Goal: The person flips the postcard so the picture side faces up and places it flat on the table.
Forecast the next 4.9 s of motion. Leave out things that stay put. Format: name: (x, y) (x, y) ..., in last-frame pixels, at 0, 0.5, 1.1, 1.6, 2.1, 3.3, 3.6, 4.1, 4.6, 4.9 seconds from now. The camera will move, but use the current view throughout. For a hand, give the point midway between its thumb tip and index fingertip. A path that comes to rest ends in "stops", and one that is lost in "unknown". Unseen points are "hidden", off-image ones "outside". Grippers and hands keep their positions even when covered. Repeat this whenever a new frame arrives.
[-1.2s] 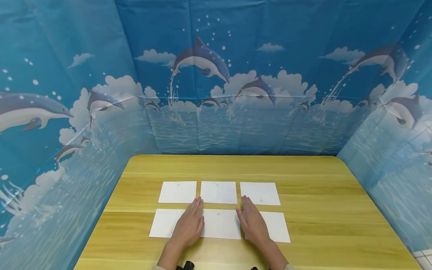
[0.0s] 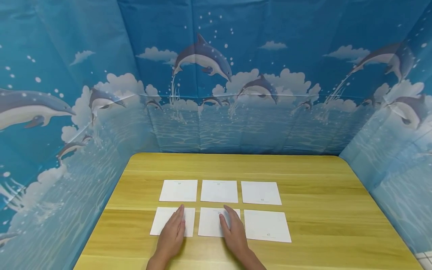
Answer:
left hand: (190, 214) (170, 212) (156, 211) (152, 211) (156, 210) (161, 215) (161, 215) (159, 214) stops
right hand: (229, 210) (220, 211) (207, 211) (201, 212) (200, 212) (200, 212) (200, 211) (199, 213) stops

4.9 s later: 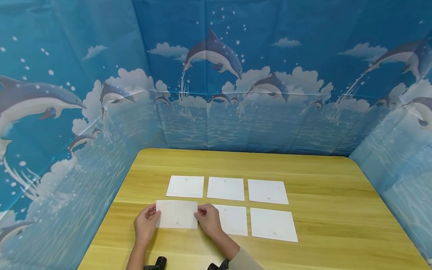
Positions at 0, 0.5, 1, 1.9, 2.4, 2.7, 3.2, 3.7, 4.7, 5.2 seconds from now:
blue postcard with four white characters and white back: (177, 214) (177, 213) (176, 210) (177, 216) (175, 219) (175, 222) (175, 219) stops
left hand: (165, 208) (163, 208) (162, 207) (162, 214) (161, 218) (161, 222) (161, 219) (163, 216) (166, 218) (167, 220)
right hand: (202, 212) (202, 211) (202, 210) (205, 216) (204, 218) (201, 221) (199, 221) (198, 218) (201, 223) (201, 225)

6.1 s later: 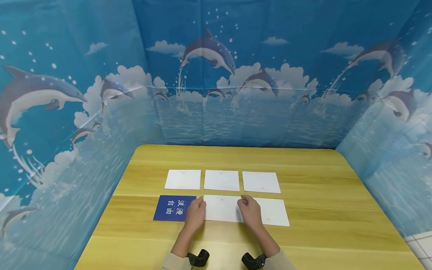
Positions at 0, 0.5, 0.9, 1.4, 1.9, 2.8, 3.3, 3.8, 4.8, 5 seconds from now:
right hand: (246, 198) (250, 202) (249, 202) (249, 201) (250, 201) (250, 203) (248, 202) (250, 201) (252, 203) (252, 205)

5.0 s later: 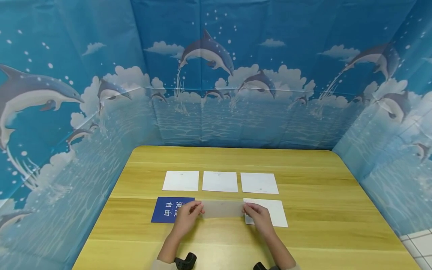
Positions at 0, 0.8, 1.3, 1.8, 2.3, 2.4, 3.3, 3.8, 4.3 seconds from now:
left hand: (210, 206) (209, 212) stops
right hand: (251, 205) (252, 210) (250, 213) (248, 213) (246, 212) (246, 212) (245, 216) stops

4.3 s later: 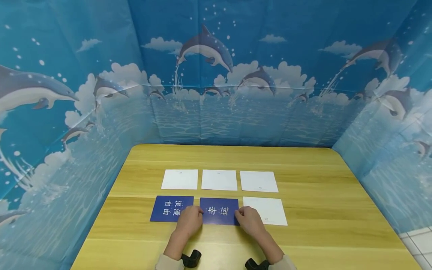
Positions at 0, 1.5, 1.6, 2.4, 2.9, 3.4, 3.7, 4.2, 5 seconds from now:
left hand: (208, 213) (247, 209) (247, 209) (251, 210) (249, 202) (251, 202) stops
right hand: (242, 215) (292, 204) stops

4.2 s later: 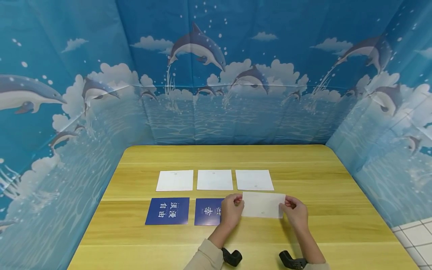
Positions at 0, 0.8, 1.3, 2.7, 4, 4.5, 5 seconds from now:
left hand: (249, 199) (249, 200) (251, 203) (252, 208) stops
right hand: (290, 202) (290, 203) (292, 204) (295, 207) (291, 211) (287, 212) (285, 212)

